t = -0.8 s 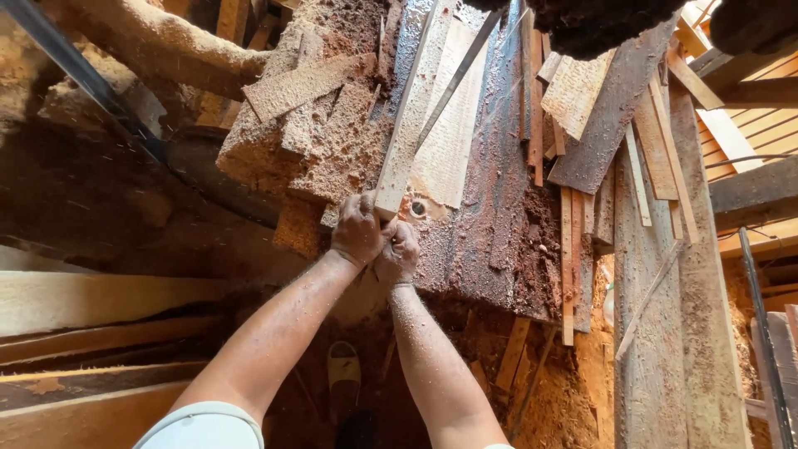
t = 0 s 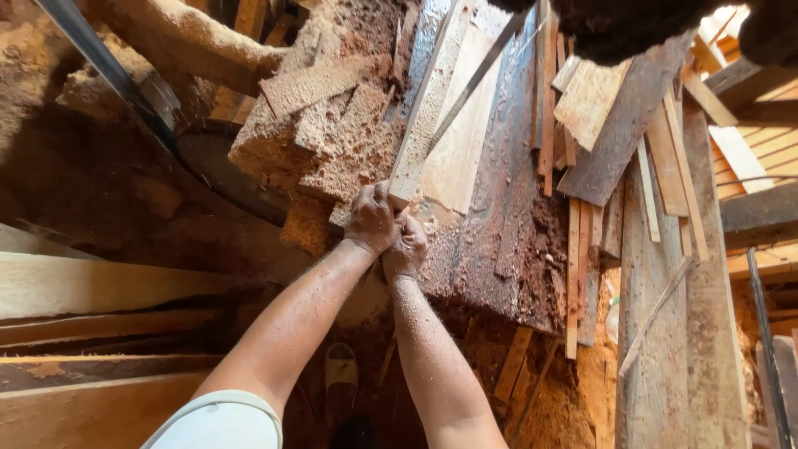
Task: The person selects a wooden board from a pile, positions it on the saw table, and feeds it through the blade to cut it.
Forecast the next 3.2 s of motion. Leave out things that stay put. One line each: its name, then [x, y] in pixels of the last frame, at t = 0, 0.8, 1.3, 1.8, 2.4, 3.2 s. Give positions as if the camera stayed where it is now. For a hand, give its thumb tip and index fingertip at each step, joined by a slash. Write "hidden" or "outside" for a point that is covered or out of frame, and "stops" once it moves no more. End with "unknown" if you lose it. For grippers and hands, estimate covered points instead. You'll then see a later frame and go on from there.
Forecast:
pale wooden board: [428, 102] [433, 80] [441, 51] [481, 44] [491, 364] outside
left hand: [404, 213]/[386, 181] [412, 203]/[393, 178] [319, 294]/[290, 256] [248, 394]/[226, 372] outside/[460, 443] outside
right hand: [393, 217]/[390, 224] [405, 88]/[424, 107] [433, 51]/[470, 38] [484, 100]/[489, 101] [509, 444]/[481, 428] outside

